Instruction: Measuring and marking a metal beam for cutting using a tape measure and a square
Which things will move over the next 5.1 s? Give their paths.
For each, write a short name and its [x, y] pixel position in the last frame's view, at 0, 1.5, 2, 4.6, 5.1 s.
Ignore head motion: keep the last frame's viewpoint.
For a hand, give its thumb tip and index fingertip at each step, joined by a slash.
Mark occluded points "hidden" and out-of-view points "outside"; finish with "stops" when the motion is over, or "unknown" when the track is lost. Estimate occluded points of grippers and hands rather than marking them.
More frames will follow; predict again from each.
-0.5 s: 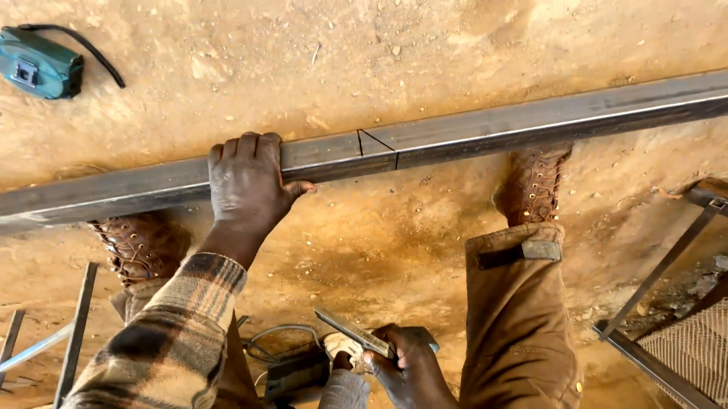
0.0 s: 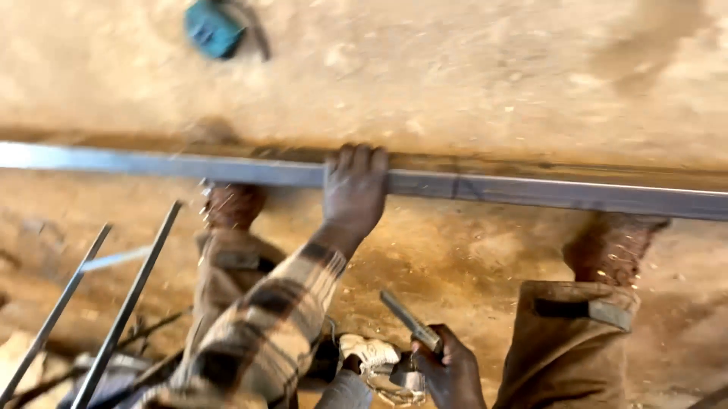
long steel square beam: [387, 182] [321, 105] outside stops
teal tape measure: [214, 30] [214, 30] [255, 21] hidden hidden
metal try square: [412, 322] [407, 314] [413, 306] outside outside
left hand: [377, 178]/[382, 155] [159, 119]/[153, 92] [278, 45]/[231, 8] unknown
right hand: [415, 347]/[416, 342] [423, 337]/[426, 337] [424, 330]/[426, 328] unknown

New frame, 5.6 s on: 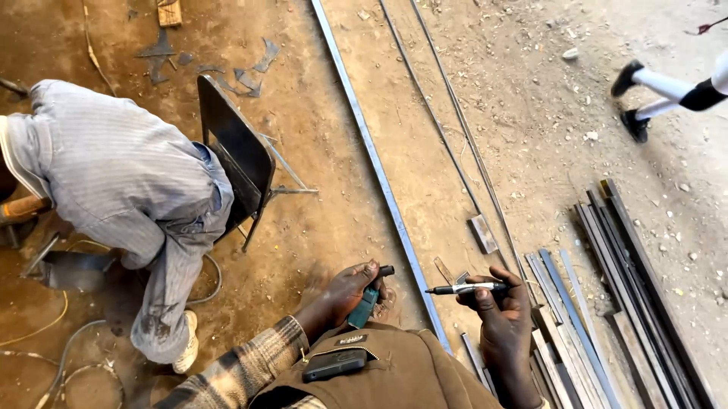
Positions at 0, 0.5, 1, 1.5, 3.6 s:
teal tape measure: [363, 308] [295, 333] [207, 347] [199, 356] outside
black and white marker pen: [466, 289] [360, 299] [269, 318] [246, 324] [134, 403]
black marker cap: [387, 270] [326, 297] [235, 305] [231, 317] outside
left hand: [376, 262]/[378, 287] [316, 285]/[319, 311] [220, 287]/[233, 319] [219, 306]/[223, 326] outside
right hand: [480, 289]/[492, 270] [370, 303]/[383, 282] [281, 320]/[303, 297] [244, 333]/[255, 313] [416, 86]/[433, 93]

